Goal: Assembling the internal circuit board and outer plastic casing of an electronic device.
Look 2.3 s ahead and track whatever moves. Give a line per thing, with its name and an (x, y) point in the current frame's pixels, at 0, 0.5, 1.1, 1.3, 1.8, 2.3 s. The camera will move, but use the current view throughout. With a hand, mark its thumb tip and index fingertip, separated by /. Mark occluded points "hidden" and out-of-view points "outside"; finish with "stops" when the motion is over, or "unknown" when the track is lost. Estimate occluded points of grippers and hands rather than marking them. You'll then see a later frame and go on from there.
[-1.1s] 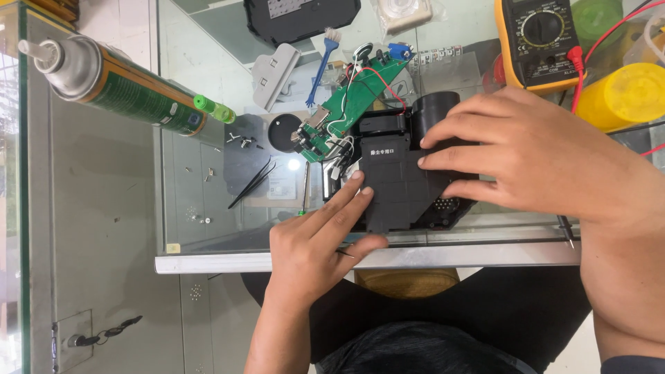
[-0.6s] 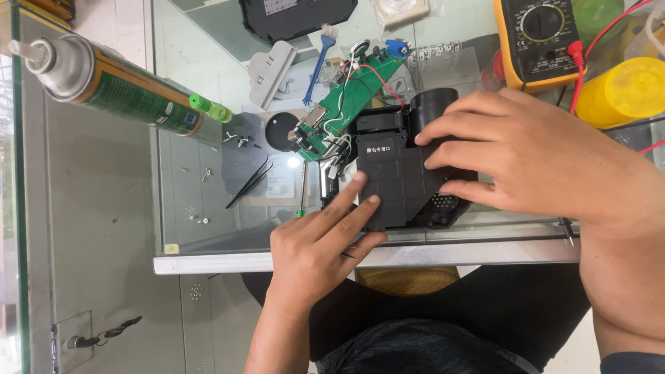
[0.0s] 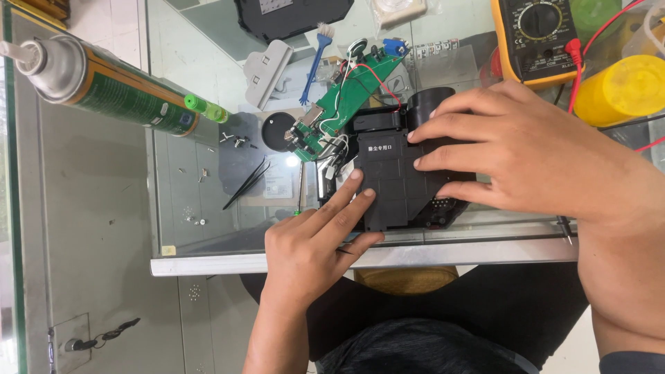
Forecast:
left hand: (380, 224)/(367, 194) (373, 225)/(364, 190) (359, 223)/(365, 218) (345, 222)/(367, 220) (361, 225)/(367, 218) (366, 227)/(369, 219)
right hand: (438, 196)/(420, 163) (440, 196)/(420, 164) (441, 189)/(406, 176) (441, 189)/(406, 177) (462, 176)/(417, 171) (461, 156)/(427, 160)

